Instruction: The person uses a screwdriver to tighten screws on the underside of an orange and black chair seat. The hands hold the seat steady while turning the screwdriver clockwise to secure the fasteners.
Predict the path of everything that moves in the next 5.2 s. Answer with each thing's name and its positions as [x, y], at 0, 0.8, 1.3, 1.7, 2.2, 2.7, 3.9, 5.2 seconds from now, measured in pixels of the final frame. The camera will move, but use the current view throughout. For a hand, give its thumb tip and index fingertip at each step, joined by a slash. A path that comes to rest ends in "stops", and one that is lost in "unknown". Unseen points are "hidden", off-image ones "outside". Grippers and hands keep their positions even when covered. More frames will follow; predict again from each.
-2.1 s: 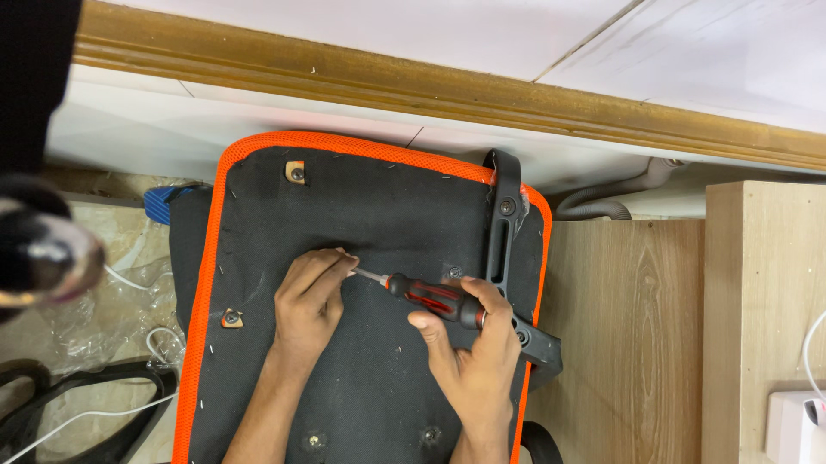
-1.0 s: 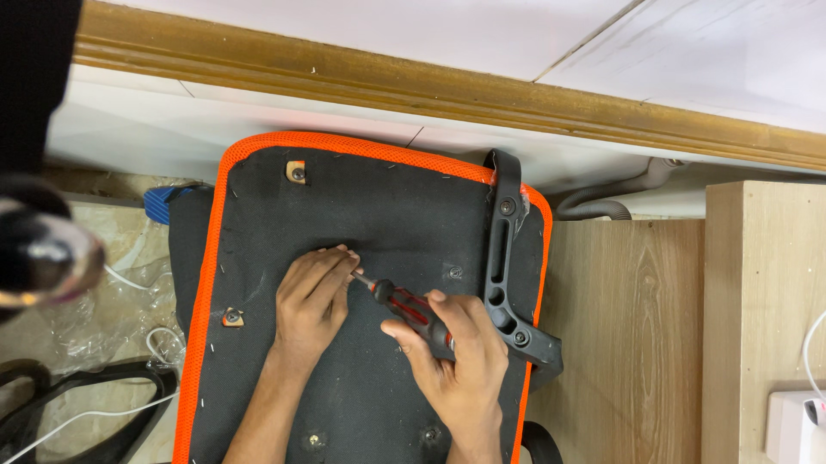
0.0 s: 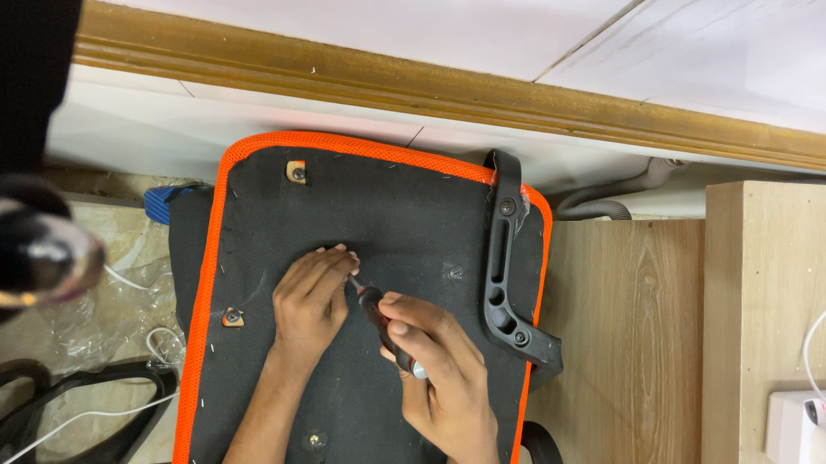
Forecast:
red and black screwdriver: [386, 321] [405, 309] [395, 311] [392, 317] [406, 309] [415, 305] [409, 305] [390, 317]
right hand: [397, 349]/[398, 322] [384, 324]/[439, 281] [384, 339]/[424, 305] [397, 353]/[407, 316] [405, 344]/[433, 297] [400, 342]/[450, 296] [406, 338]/[445, 305] [393, 346]/[401, 316]

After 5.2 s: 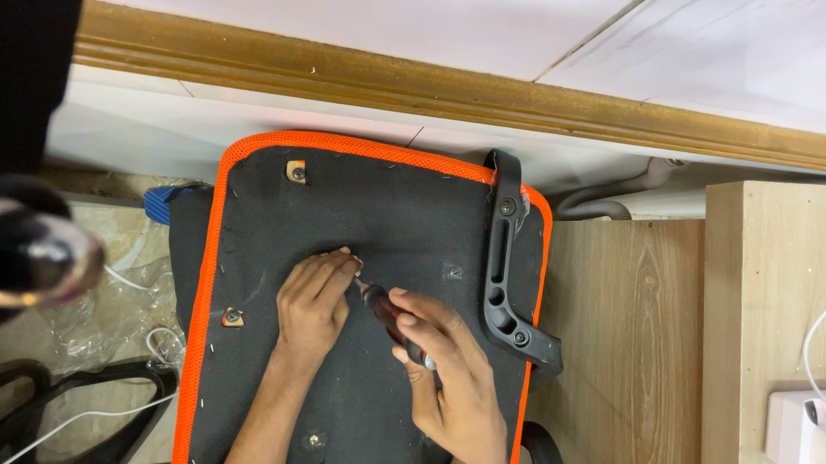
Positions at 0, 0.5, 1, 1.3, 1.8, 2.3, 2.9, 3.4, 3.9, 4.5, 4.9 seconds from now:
red and black screwdriver: [390, 317] [409, 307] [393, 318] [392, 318] [391, 318] [412, 302] [393, 314] [401, 310] [394, 314] [398, 315] [387, 317]
right hand: [393, 346]/[401, 316] [403, 339]/[440, 302] [371, 348]/[410, 300] [396, 344]/[409, 316] [398, 348]/[402, 315] [413, 335]/[450, 283] [368, 346]/[419, 306] [383, 323]/[427, 295] [375, 332]/[418, 303] [383, 337]/[422, 296] [404, 350]/[401, 320]

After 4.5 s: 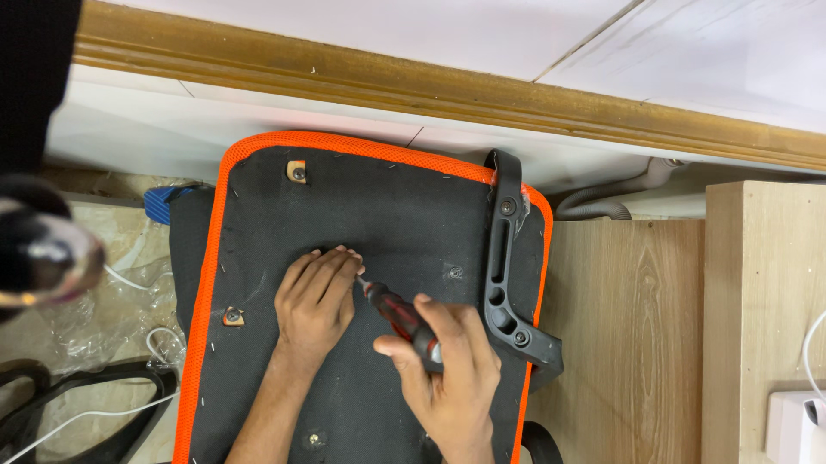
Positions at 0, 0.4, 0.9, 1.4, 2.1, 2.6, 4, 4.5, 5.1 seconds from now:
right hand: [382, 337]/[421, 296] [403, 351]/[400, 320] [399, 351]/[407, 320] [388, 361]/[404, 317] [415, 351]/[398, 340] [402, 346]/[426, 319] [395, 351]/[389, 331] [406, 340]/[430, 307] [381, 334]/[420, 309]

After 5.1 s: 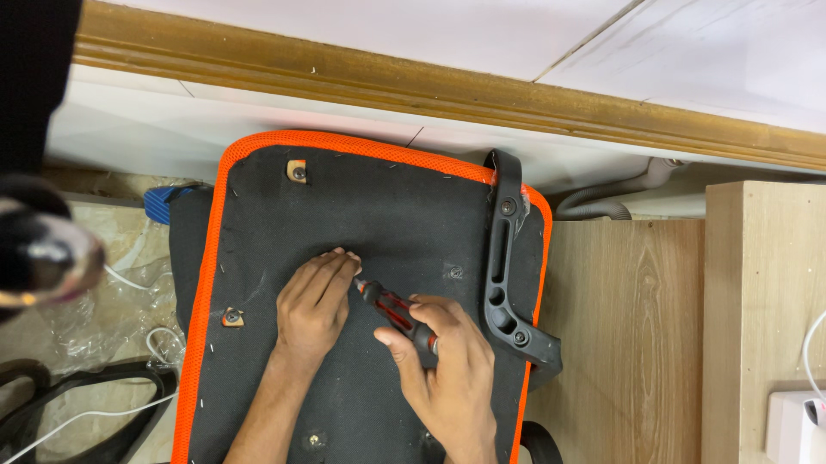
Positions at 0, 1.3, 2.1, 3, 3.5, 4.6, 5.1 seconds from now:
red and black screwdriver: [395, 312] [390, 314] [378, 321] [408, 294] [391, 304] [386, 313] [393, 305]
right hand: [381, 334]/[419, 308] [386, 344]/[398, 323] [385, 350]/[361, 337] [396, 311]/[446, 276] [381, 333]/[415, 294] [385, 338]/[395, 298] [376, 337]/[417, 297]

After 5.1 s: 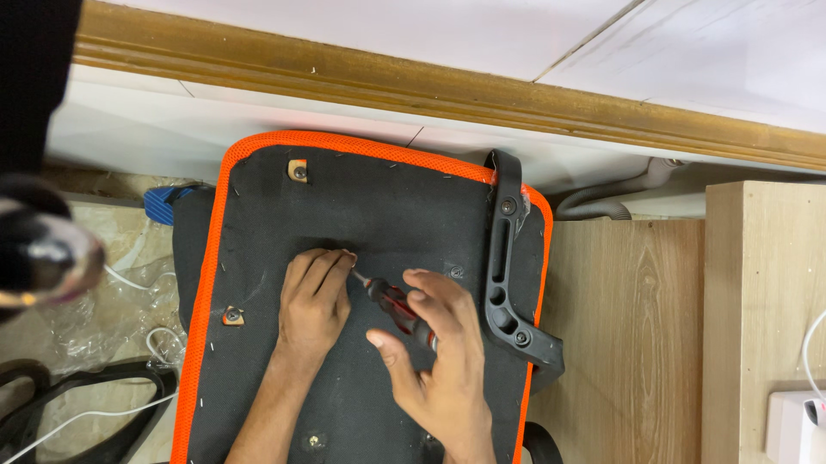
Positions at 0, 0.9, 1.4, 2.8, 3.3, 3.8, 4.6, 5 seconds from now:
red and black screwdriver: [394, 305] [384, 314] [396, 313] [398, 303] [380, 318] [380, 312] [399, 309] [402, 293]
orange and black chair seat: [365, 316] [366, 316] [365, 315] [366, 316] [364, 318] [366, 317] [384, 324] [387, 325]
left hand: [342, 268]/[350, 254] [341, 267]/[350, 255] [342, 269]/[354, 256] [349, 269]/[359, 252] [359, 267]/[359, 250] [362, 270]/[364, 253] [378, 270]/[391, 256] [378, 269]/[389, 253]
right hand: [376, 337]/[417, 297] [395, 340]/[389, 318] [399, 348]/[412, 318] [381, 311]/[432, 275] [350, 347]/[393, 307] [356, 338]/[383, 314] [393, 331]/[405, 319] [382, 307]/[422, 287]

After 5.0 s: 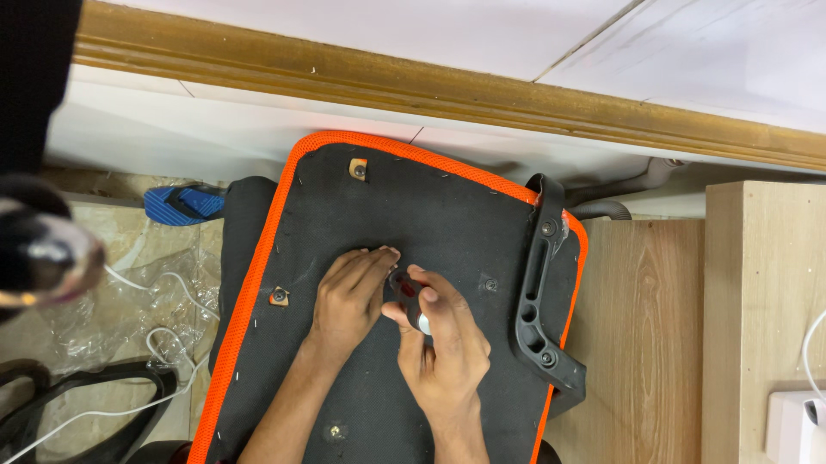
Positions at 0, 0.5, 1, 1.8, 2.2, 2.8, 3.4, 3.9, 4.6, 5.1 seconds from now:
red and black screwdriver: [408, 291] [405, 307] [392, 327] [375, 318] [359, 340] [365, 318] [357, 308] [359, 302] [390, 301] [387, 303]
orange and black chair seat: [391, 325] [388, 325] [417, 323] stops
left hand: [382, 269]/[393, 253] [314, 252]/[264, 225] [341, 242]/[318, 216] [312, 255]/[309, 252] [312, 255]/[310, 248] [317, 290]/[331, 275] [333, 287]/[344, 276] [334, 289]/[350, 276] [344, 295]/[364, 284] [343, 294]/[358, 283]
right hand: [388, 306]/[428, 285] [398, 317]/[410, 305] [384, 346]/[434, 315] [365, 332]/[406, 308] [333, 359]/[356, 341] [350, 335]/[383, 311] [337, 329]/[369, 300] [365, 323]/[375, 286] [396, 322]/[421, 283] [369, 336]/[405, 296]

